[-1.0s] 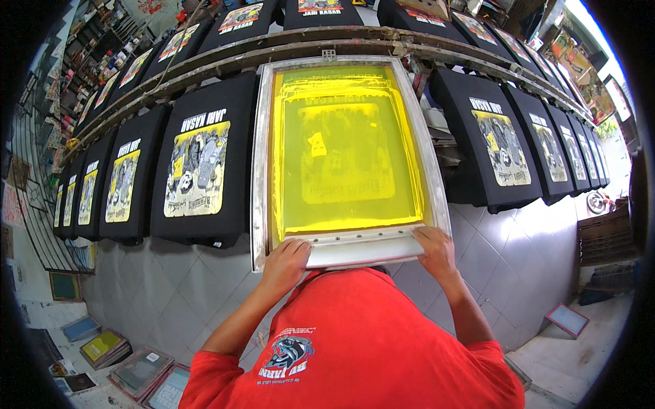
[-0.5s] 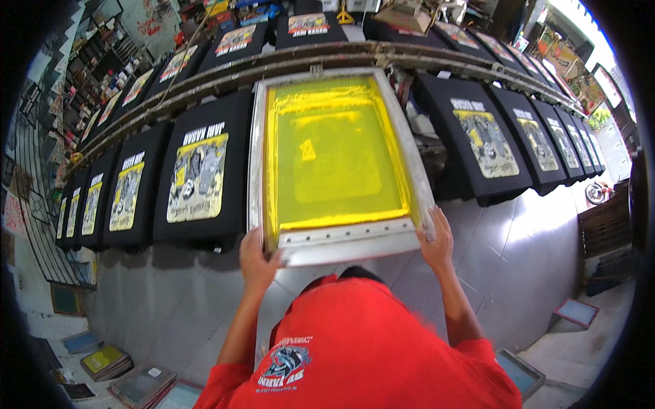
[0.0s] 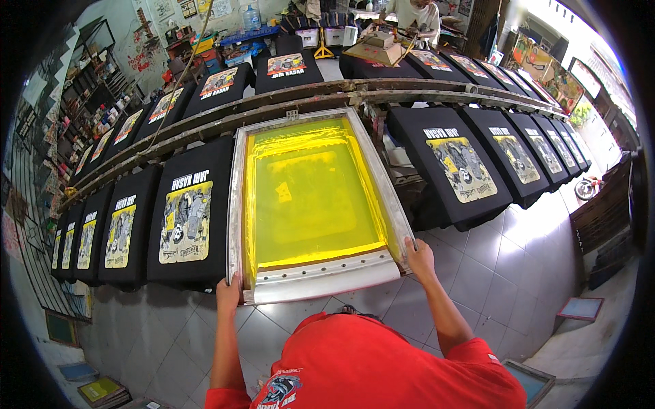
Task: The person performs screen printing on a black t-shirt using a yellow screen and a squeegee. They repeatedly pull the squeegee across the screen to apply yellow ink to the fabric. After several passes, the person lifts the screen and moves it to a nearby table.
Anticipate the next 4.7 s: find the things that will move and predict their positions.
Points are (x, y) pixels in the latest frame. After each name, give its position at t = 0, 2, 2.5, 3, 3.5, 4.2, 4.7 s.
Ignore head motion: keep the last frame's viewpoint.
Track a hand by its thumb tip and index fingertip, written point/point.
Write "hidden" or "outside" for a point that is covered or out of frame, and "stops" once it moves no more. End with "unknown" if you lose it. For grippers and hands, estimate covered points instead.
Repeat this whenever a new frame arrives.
metal-framed yellow printing screen: (312, 200) (204, 222) stops
aluminium-handled squeegee: (325, 279) (201, 294) (197, 294) (196, 297) (190, 290) (201, 167) (199, 247)
left hand: (237, 273)/(238, 279) (149, 280)/(154, 285) (140, 286)/(148, 288) (143, 285)/(153, 288) (145, 285)/(140, 273) (164, 179)/(166, 174) (157, 252)/(160, 243)
right hand: (407, 239)/(411, 248) (265, 270)/(274, 278) (251, 290)/(264, 278) (223, 313)/(216, 296) (217, 301)/(213, 284) (223, 162)/(221, 155) (225, 240)/(221, 231)

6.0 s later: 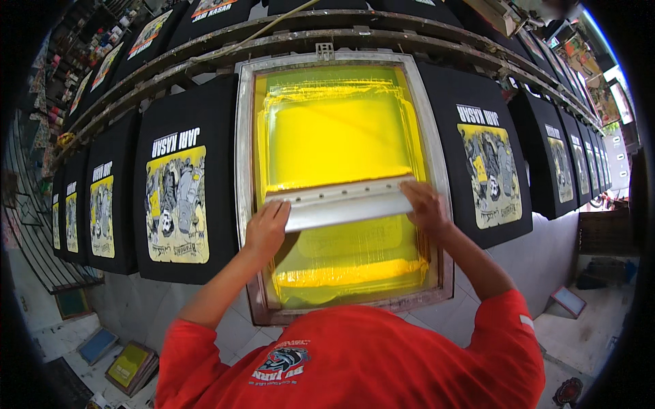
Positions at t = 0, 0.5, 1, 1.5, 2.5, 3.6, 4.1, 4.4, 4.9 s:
metal-framed yellow printing screen: (342, 178) (342, 178) (342, 178) (342, 178) (342, 178) (348, 193) (251, 231) (201, 240) (191, 227)
aluminium-handled squeegee: (346, 206) (335, 129) (355, 308) (347, 209) (357, 302) (352, 297) (279, 336) (229, 336) (207, 319)
left hand: (278, 218)/(286, 204) (268, 150)/(272, 141) (294, 317)/(298, 304) (277, 215)/(287, 204) (295, 312)/(301, 299) (233, 283)/(236, 289) (179, 320)/(189, 323) (152, 319)/(163, 319) (139, 298)/(148, 306)
right hand: (410, 203)/(403, 187) (405, 133)/(400, 122) (420, 300)/(415, 287) (411, 209)/(405, 191) (421, 293)/(417, 282) (453, 262)/(449, 267) (378, 305)/(380, 305) (309, 314)/(315, 314) (284, 301)/(292, 300)

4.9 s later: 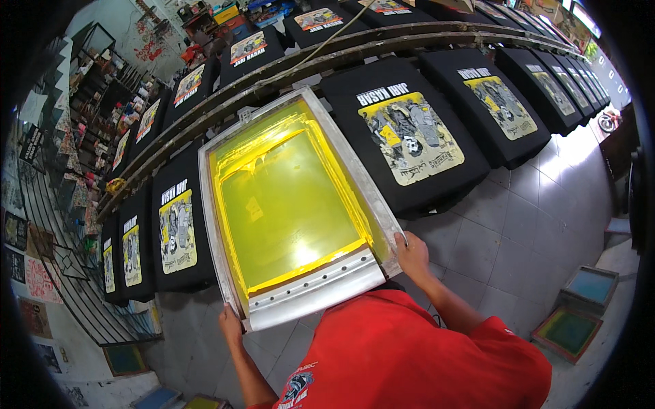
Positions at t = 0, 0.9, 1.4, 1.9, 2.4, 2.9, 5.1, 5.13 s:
metal-framed yellow printing screen: (290, 202) (277, 190) stops
aluminium-handled squeegee: (316, 289) (297, 274) (299, 275) (289, 278) (284, 271) (286, 257) (280, 196) (275, 180)
left hand: (224, 303)/(233, 313) (219, 273)/(227, 282) (224, 272)/(231, 281) (215, 288)/(229, 285) (217, 287)/(228, 284) (243, 276)/(242, 264) (232, 210)/(237, 200) (230, 199)/(236, 190)
right hand: (396, 234)/(399, 239) (397, 221)/(398, 228) (393, 220)/(395, 229) (357, 286)/(352, 264) (357, 267)/(348, 249) (346, 247)/(337, 230) (329, 176)/(314, 165) (324, 164)/(310, 154)

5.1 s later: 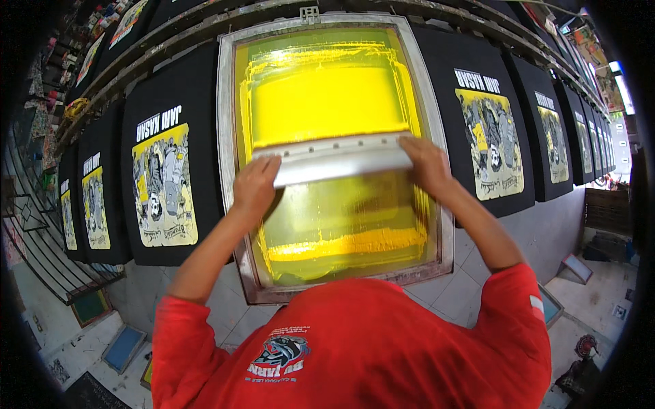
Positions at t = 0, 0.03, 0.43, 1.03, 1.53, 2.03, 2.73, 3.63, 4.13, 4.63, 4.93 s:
aluminium-handled squeegee: (340, 161) (335, 135) (334, 117) (354, 286) (354, 273) (350, 234) (326, 48) (356, 236) (350, 266) (336, 129) (326, 82)
left hand: (266, 168)/(277, 155) (264, 150)/(275, 138) (254, 144)/(260, 129) (290, 301)/(294, 287) (286, 290)/(292, 274) (280, 243)/(288, 228) (259, 67)/(262, 59) (284, 255)/(287, 243) (284, 278)/(290, 262) (264, 144)/(273, 130) (254, 106)/(259, 94)
right hand: (412, 156)/(399, 138) (408, 138)/(396, 120) (410, 127)/(409, 113) (422, 280)/(417, 267) (424, 268)/(418, 254) (421, 232)/(414, 214) (389, 58)/(388, 46) (426, 232)/(421, 222) (421, 261)/(415, 246) (405, 133)/(396, 114) (399, 90)/(397, 79)

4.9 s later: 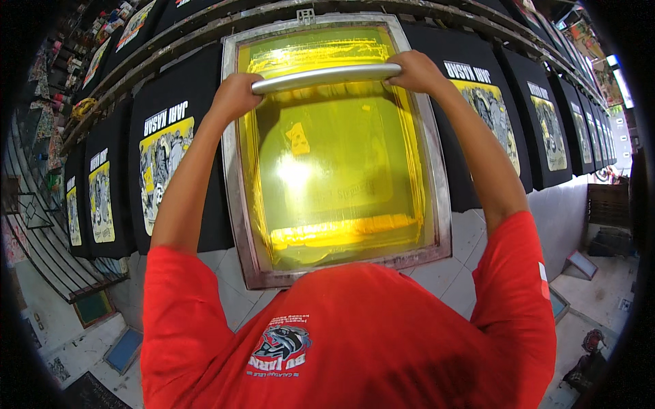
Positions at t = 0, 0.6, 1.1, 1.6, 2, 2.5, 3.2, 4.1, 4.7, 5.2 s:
metal-framed yellow printing screen: (332, 145) (332, 145) (332, 145) (332, 145) (332, 145) (333, 140) (223, 178) (186, 175) stops
aluminium-handled squeegee: (325, 78) (349, 259) (331, 102) (343, 135) (354, 265) (349, 253) (239, 286) (194, 269) (195, 267) (184, 275)
left hand: (259, 98)/(263, 89) (285, 269)/(290, 254) (267, 118)/(271, 106) (263, 153)/(271, 137) (301, 280)/(299, 265) (244, 245)/(249, 247) (161, 268)/(170, 273) (135, 249)/(144, 256) (136, 250)/(145, 245) (138, 254)/(149, 249)
right hand: (393, 83)/(391, 73) (416, 252)/(411, 237) (395, 106)/(387, 91) (412, 142)/(407, 123) (409, 264)/(410, 248) (443, 218)/(447, 214) (341, 255)/(346, 253) (274, 246)/(283, 247) (267, 248)/(279, 241) (233, 292)/(220, 278)

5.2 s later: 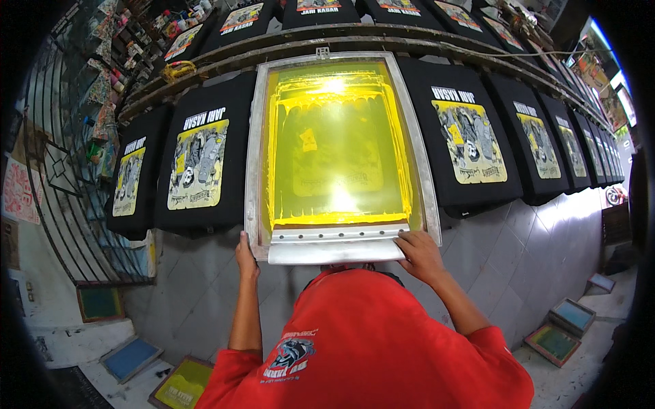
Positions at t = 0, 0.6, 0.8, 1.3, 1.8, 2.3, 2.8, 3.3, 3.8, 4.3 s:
aluminium-handled squeegee: (336, 247) (337, 215) (333, 148) (325, 105) (340, 223) (337, 229) (333, 135) (340, 169) (339, 225) (331, 95)
left hand: (241, 231)/(254, 231) (283, 224)/(280, 212) (272, 157)/(271, 147) (278, 118)/(281, 110) (280, 229)/(283, 221) (275, 235)/(283, 219) (279, 148)/(288, 133) (272, 182)/(280, 166) (284, 226)/(288, 217) (284, 105)/(288, 98)
right hand: (403, 258)/(398, 240) (400, 219)/(399, 205) (394, 151)/(392, 138) (377, 108)/(374, 99) (401, 226)/(399, 214) (399, 230)/(393, 211) (385, 136)/(377, 121) (400, 171)/(395, 156) (400, 233)/(393, 211) (378, 100)/(376, 91)

